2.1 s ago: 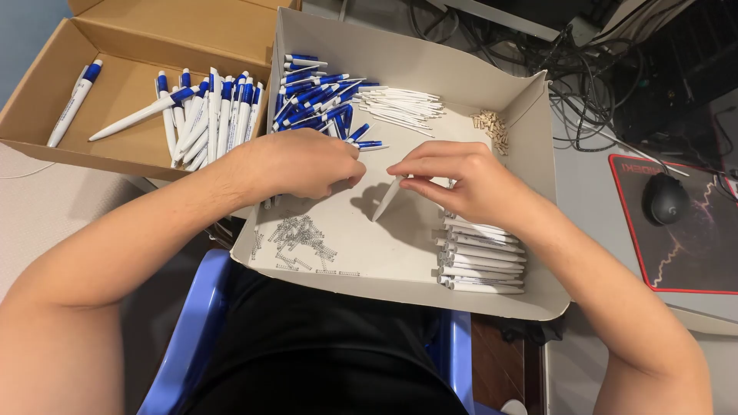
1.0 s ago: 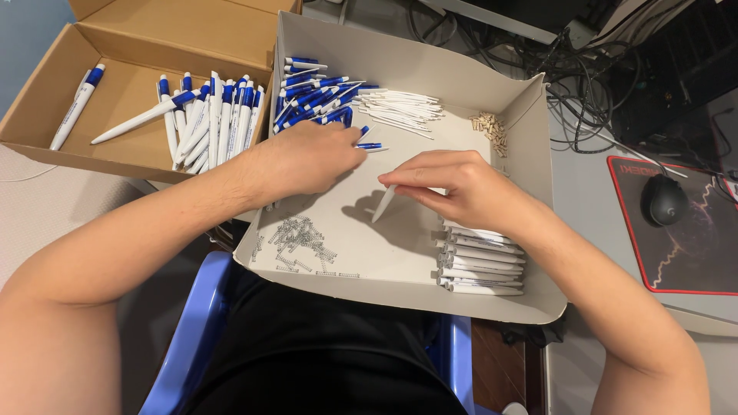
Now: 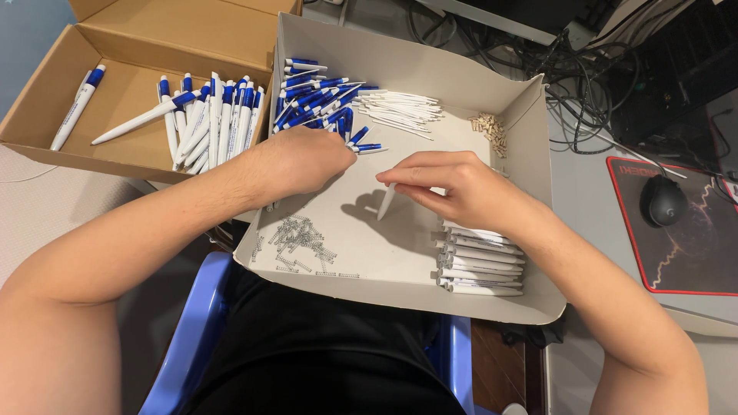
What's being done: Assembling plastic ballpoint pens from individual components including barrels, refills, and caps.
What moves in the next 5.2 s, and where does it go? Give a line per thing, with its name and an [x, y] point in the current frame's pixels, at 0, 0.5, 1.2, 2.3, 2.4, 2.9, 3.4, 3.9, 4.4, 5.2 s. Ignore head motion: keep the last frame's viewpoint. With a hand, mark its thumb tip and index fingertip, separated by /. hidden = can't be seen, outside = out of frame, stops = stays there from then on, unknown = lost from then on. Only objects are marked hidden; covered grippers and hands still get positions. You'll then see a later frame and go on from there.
white pen barrel: [386, 201] [385, 202] [432, 164] [433, 165] [435, 164] [434, 167] [433, 170] [434, 173] [431, 175] [431, 169]
left hand: [317, 169]/[321, 178] [353, 168]/[371, 167] [380, 175]/[390, 157] [387, 154]/[395, 135] [388, 152]/[392, 133] [388, 153]/[399, 129] [391, 153]/[398, 129] [386, 163]/[398, 137] [388, 171]/[398, 150] [386, 160]/[396, 138]
right hand: [401, 185]/[375, 180] [397, 193]/[369, 182] [425, 158]/[395, 153] [421, 161]/[395, 150] [420, 156]/[396, 145] [419, 162]/[391, 145] [420, 168]/[395, 142] [420, 172]/[413, 149] [414, 174]/[419, 160] [412, 166]/[423, 153]

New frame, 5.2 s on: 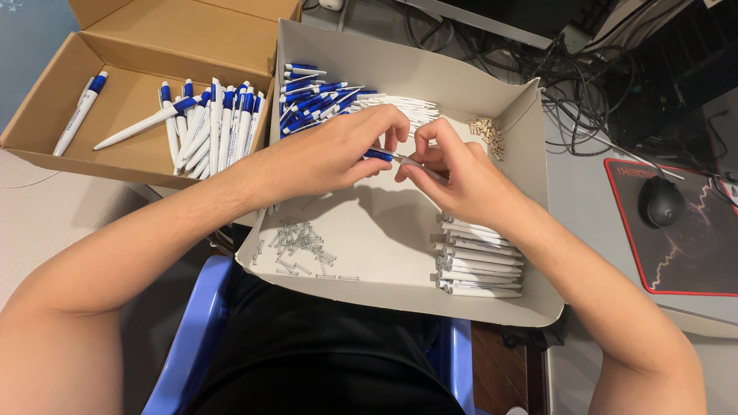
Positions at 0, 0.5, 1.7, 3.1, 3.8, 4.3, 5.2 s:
white pen barrel: [429, 172] [428, 167] [427, 175] [426, 195] [427, 188] [428, 194] [425, 201]
blue pen cap with white clip: [378, 154] [378, 152] [383, 166] [380, 190] [377, 174] [378, 187] [380, 197]
left hand: [384, 163]/[394, 142] [388, 161]/[396, 144] [390, 175]/[404, 159] [390, 200]/[405, 187] [375, 181]/[407, 166] [375, 193]/[384, 191] [382, 203]/[388, 197]
right hand: [410, 169]/[420, 156] [413, 162]/[422, 152] [406, 177]/[420, 157] [454, 204]/[434, 192] [457, 198]/[435, 190] [460, 201]/[435, 193] [458, 204]/[441, 215]

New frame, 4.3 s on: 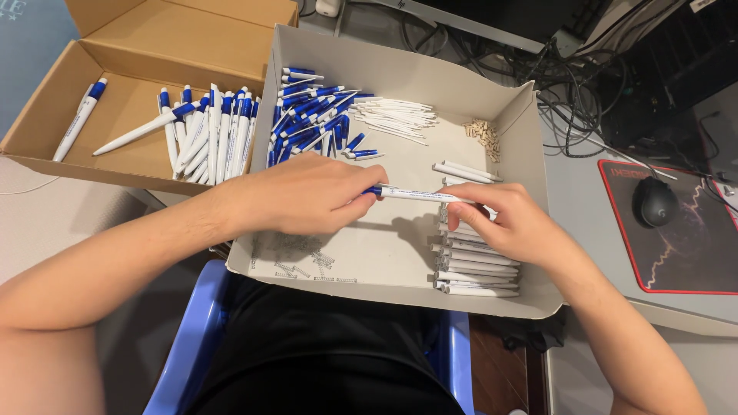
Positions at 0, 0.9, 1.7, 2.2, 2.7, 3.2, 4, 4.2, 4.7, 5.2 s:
white pen barrel: [423, 196] [421, 204] [419, 201] [424, 208] [421, 208] [419, 209] [417, 209] [426, 209] [417, 212] [432, 211]
left hand: [370, 196]/[380, 194] [377, 206]/[384, 200] [383, 199]/[383, 200] [380, 194]/[383, 203] [382, 201]/[385, 199] [386, 207]/[388, 203] [385, 210]/[388, 206] [384, 203]/[386, 207] [387, 211]/[387, 210] [383, 200]/[383, 212]
right hand: [455, 203]/[430, 195] [453, 206]/[436, 217] [453, 195]/[437, 204] [445, 219]/[436, 207] [449, 207]/[433, 217] [446, 216]/[433, 222] [444, 211]/[444, 238] [442, 215]/[430, 220] [443, 211]/[451, 245] [440, 218]/[445, 239]

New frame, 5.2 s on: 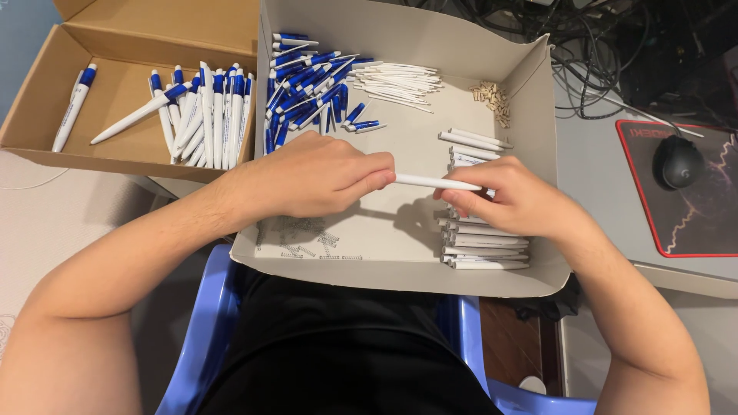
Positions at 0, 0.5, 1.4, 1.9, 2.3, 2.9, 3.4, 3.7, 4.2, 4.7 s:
white pen barrel: [436, 182] [436, 174] [430, 160] [426, 167] [429, 166] [421, 167] [424, 151] [352, 138] [192, 108] [221, 114]
blue pen cap with white clip: hidden hidden [371, 148] [368, 154] [368, 154] [367, 157] [366, 134] [276, 88] [161, 30] hidden
left hand: [384, 173]/[385, 186] [383, 172]/[378, 187] [372, 148]/[388, 150] [368, 164]/[374, 152] [368, 164]/[375, 156] [368, 170]/[375, 158] [373, 149]/[386, 133] outside [169, 44]/[169, 45] [193, 35]/[186, 34]
right hand: [444, 189]/[450, 211] [450, 185]/[434, 177] [470, 167]/[459, 167] [459, 174]/[457, 192] [456, 174]/[454, 175] [458, 168]/[455, 185] [462, 159]/[456, 185] [466, 165]/[456, 181] [474, 161]/[465, 176] [481, 157]/[470, 175]

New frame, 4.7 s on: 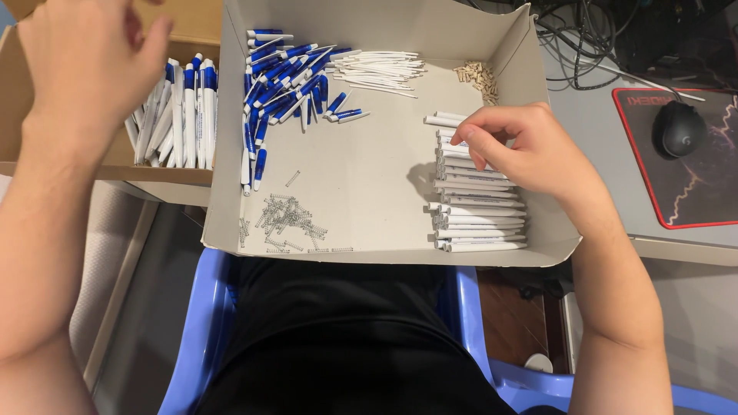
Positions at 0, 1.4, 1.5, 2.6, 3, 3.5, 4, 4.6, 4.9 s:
thin white ink refill: hidden hidden hidden [389, 94] [403, 84] [450, 130] [441, 154] [448, 167] [464, 174]
thin white ink refill: [387, 91] [391, 101] stops
small metal spring: [293, 179] [293, 179] [293, 179] [293, 179] [293, 179] [293, 179] [293, 179] [337, 169] [365, 163]
left hand: [157, 25]/[149, 24] [352, 81]/[344, 84] [353, 81]/[348, 84] [356, 79]/[350, 86] [366, 83]/[366, 84] [403, 145]/[405, 144] [361, 156]/[354, 146] [295, 164]/[294, 157] [343, 153]/[343, 145]
right hand: [468, 133]/[458, 154] [457, 149]/[451, 167] [456, 150]/[449, 168] [453, 151]/[449, 171] [453, 151]/[449, 170] [454, 153]/[428, 147] [457, 149]/[432, 157] [456, 156]/[460, 172] [460, 172]/[474, 182]

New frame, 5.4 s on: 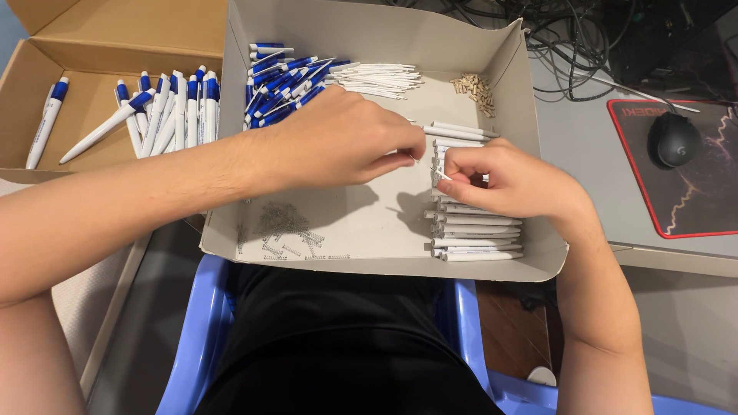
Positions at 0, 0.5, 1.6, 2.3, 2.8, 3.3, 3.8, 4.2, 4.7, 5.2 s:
thin white ink refill: [447, 179] [444, 183] [483, 140] [483, 141] [486, 141] [458, 166] [456, 165] [456, 162] [454, 166] [460, 162]
small metal spring: [415, 160] [431, 175] hidden hidden hidden [422, 166] [421, 166] [421, 163] hidden hidden
white pen barrel: [455, 134] [455, 134] [455, 134] [454, 135] [472, 110] [374, 180] [378, 177] [367, 167] [377, 184] [373, 186]
left hand: [407, 156]/[404, 157] [423, 170]/[424, 171] [420, 129]/[412, 117] [429, 131]/[419, 125] [440, 98]/[448, 86] [393, 170]/[405, 158] [398, 176]/[406, 169] [391, 171]/[399, 163] [396, 183]/[403, 177] [396, 185]/[403, 176]
right hand: [447, 183]/[471, 191] [442, 187]/[466, 193] [466, 137]/[474, 138] [466, 138]/[474, 139] [470, 139]/[479, 137] [447, 170]/[443, 161] [446, 170]/[438, 164] [447, 166]/[440, 160] [439, 171]/[424, 161] [456, 174]/[429, 128]

